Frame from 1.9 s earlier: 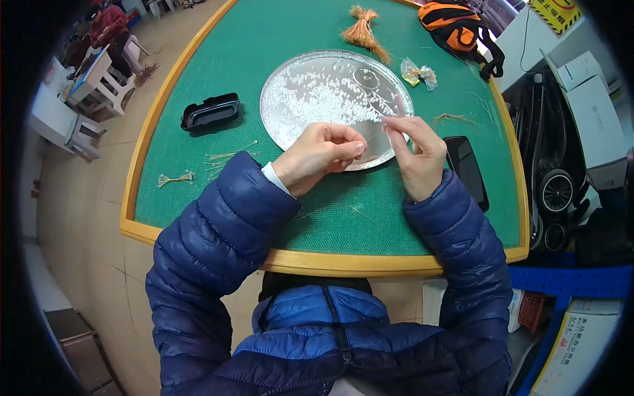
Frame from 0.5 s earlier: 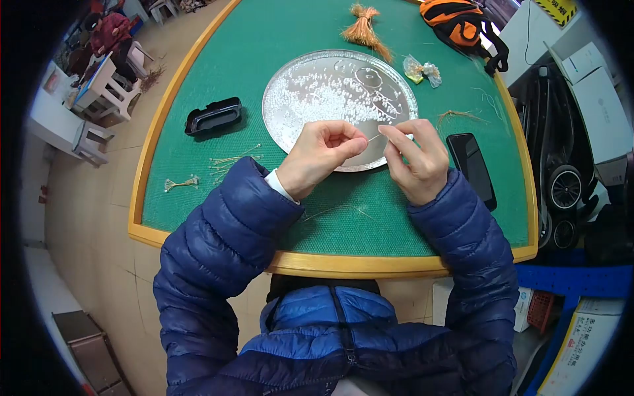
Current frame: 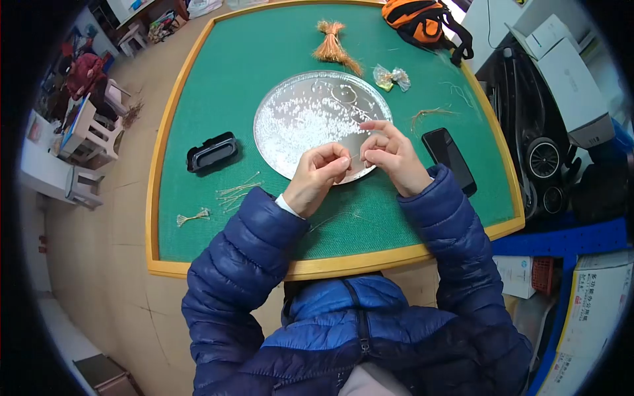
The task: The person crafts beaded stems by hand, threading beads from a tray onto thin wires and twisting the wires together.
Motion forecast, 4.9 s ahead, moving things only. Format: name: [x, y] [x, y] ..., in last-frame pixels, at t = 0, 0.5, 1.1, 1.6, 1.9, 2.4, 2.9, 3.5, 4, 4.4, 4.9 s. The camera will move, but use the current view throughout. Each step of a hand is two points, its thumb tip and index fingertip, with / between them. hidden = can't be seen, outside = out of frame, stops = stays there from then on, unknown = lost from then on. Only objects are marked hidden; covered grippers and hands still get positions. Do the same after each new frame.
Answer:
thin gold wire with beaded ends: [356, 160] [357, 165] [354, 171] [351, 162] [353, 164] [353, 159] [356, 167] [353, 159] [367, 153] [364, 159] [320, 139]
right hand: [368, 156]/[363, 125] [369, 161]/[366, 133] [363, 165]/[357, 148] [362, 163]/[363, 142] [364, 161]/[367, 140] [368, 151]/[373, 135] [366, 158]/[378, 140] [367, 152]/[363, 151] [382, 145]/[379, 147] [387, 143]/[379, 145] [353, 157]/[348, 166]

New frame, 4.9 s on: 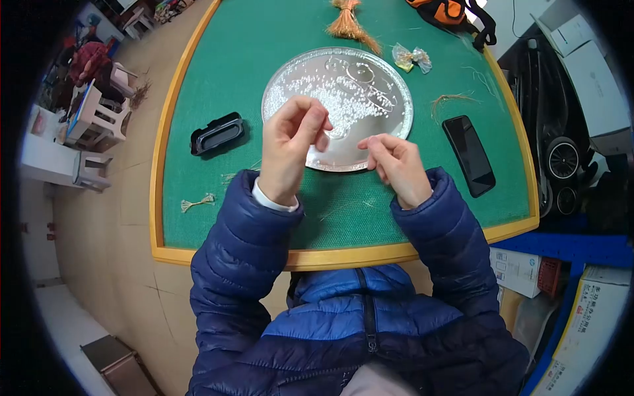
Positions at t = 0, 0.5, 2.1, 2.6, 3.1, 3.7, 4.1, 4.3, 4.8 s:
thin gold wire with beaded ends: [335, 125] [327, 123] [360, 138] [358, 135] [353, 138] [373, 136] stops
left hand: [321, 114]/[329, 116] [323, 123]/[327, 123] [353, 143]/[356, 138] [349, 142]/[351, 139] [347, 143]/[354, 142] [359, 153]/[367, 146] [355, 151]/[364, 141] stops
right hand: [370, 144]/[364, 153] [343, 161]/[335, 153] [371, 131]/[357, 126] [365, 135]/[356, 124] [357, 141]/[355, 134] [392, 115]/[389, 111] [385, 121]/[381, 114] stops

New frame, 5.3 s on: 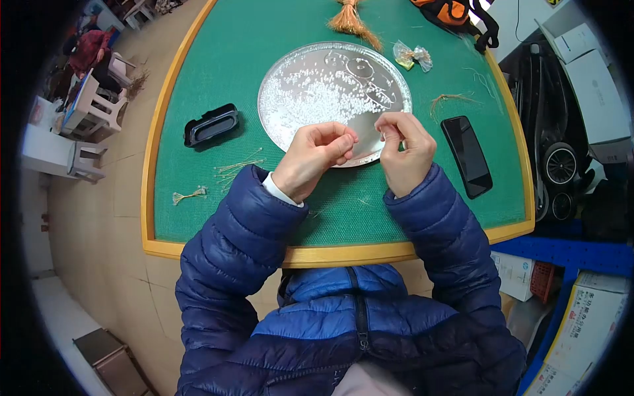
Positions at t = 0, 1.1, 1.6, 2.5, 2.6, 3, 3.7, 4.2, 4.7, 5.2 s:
thin gold wire with beaded ends: [369, 134] [364, 137] [364, 152] [363, 148] [365, 149] [360, 140] [361, 136] [368, 142] [356, 130] [356, 140]
left hand: [350, 143]/[356, 141] [354, 145]/[356, 144] [362, 155]/[364, 152] [357, 151]/[361, 150] [359, 151]/[363, 150] [352, 141]/[355, 138] [343, 147]/[346, 147] [348, 148]/[355, 148] [335, 140]/[339, 137] [333, 146]/[342, 144]
right hand: [388, 132]/[380, 125] [380, 131]/[378, 116] [371, 133]/[374, 112] [382, 139]/[384, 117] [385, 141]/[382, 118] [376, 124]/[386, 107] [379, 131]/[389, 113] [385, 126]/[400, 107] [379, 126]/[382, 111] [372, 136]/[379, 111]

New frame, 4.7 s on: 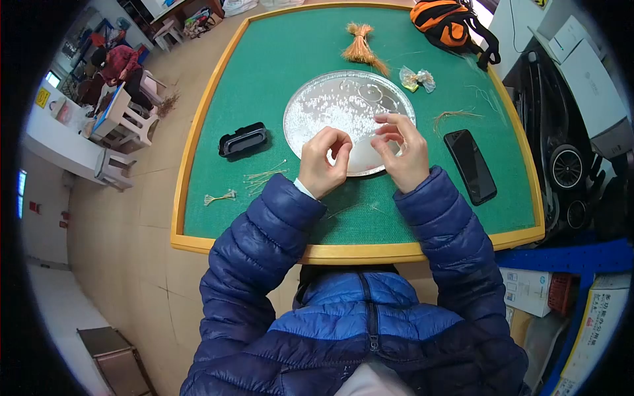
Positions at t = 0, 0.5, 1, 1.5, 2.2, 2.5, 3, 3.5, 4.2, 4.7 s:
thin gold wire with beaded ends: [362, 142] [361, 148] [364, 154] [275, 184] [249, 231] [249, 231] hidden hidden hidden hidden
thin gold wire: [349, 207] [349, 207] [349, 207] [349, 207] [349, 207] [353, 205] [352, 178] [355, 168] [325, 148] [329, 139]
left hand: [344, 150]/[347, 147] [342, 154]/[349, 151] [347, 158]/[353, 155] [263, 188]/[264, 187] [329, 395]/[392, 384] outside/[377, 389] [334, 188]/[336, 185] [348, 147]/[351, 151] [325, 129]/[332, 133] [333, 126]/[340, 129]
right hand: [379, 136]/[380, 123] [374, 145]/[379, 124] [376, 145]/[376, 130] [378, 138]/[380, 123] [372, 199]/[380, 198] [380, 213]/[390, 210] [366, 172]/[373, 179] [358, 179]/[364, 183] [345, 185]/[348, 187] [346, 182]/[348, 184]

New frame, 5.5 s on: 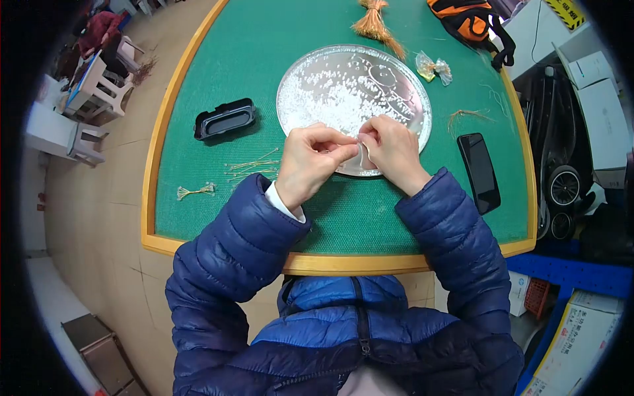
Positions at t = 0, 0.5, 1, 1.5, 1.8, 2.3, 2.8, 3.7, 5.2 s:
thin gold wire: [360, 146] [370, 156] [370, 152] [368, 149] [363, 148] [376, 139] [373, 134] [371, 139] [369, 153]
left hand: [353, 151]/[353, 147] [360, 155]/[360, 158] [362, 157]/[363, 159] [361, 155]/[362, 157] [359, 154]/[363, 157] [353, 139]/[365, 146] [358, 149]/[359, 149] [361, 150]/[363, 152] [364, 154]/[366, 154]
right hand: [369, 138]/[370, 135] [375, 139]/[367, 137] [373, 142]/[363, 138] [369, 145]/[360, 139] [368, 150]/[361, 139] [400, 123]/[397, 116] [404, 121]/[401, 113] [391, 130]/[387, 121] [385, 142]/[393, 114]

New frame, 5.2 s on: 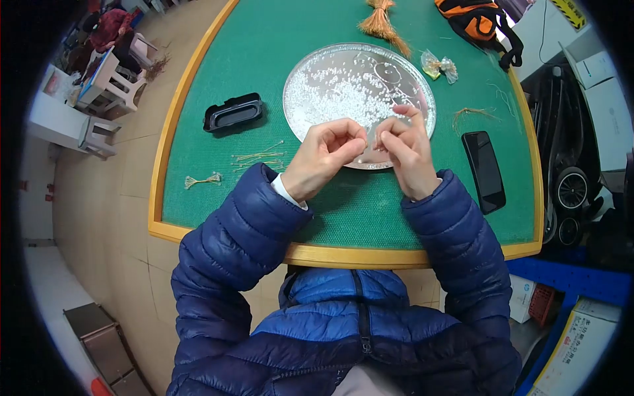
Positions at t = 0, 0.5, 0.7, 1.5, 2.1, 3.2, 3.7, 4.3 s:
thin gold wire: [369, 146] [372, 148] [366, 139] [368, 144] [371, 151] [366, 137] [379, 134] [340, 154]
left hand: [363, 145]/[365, 145] [368, 154]/[370, 153] [361, 144]/[363, 144] [362, 145]/[364, 146] [365, 154]/[369, 154] [347, 144]/[350, 145] [278, 93]/[278, 81] [310, 100]/[333, 106]
right hand: [384, 134]/[393, 108] [389, 141]/[380, 119] [384, 130]/[393, 110] [381, 142]/[384, 116] [380, 140]/[387, 121] [382, 141]/[381, 141] [391, 132]/[390, 131] [356, 160]/[348, 165]

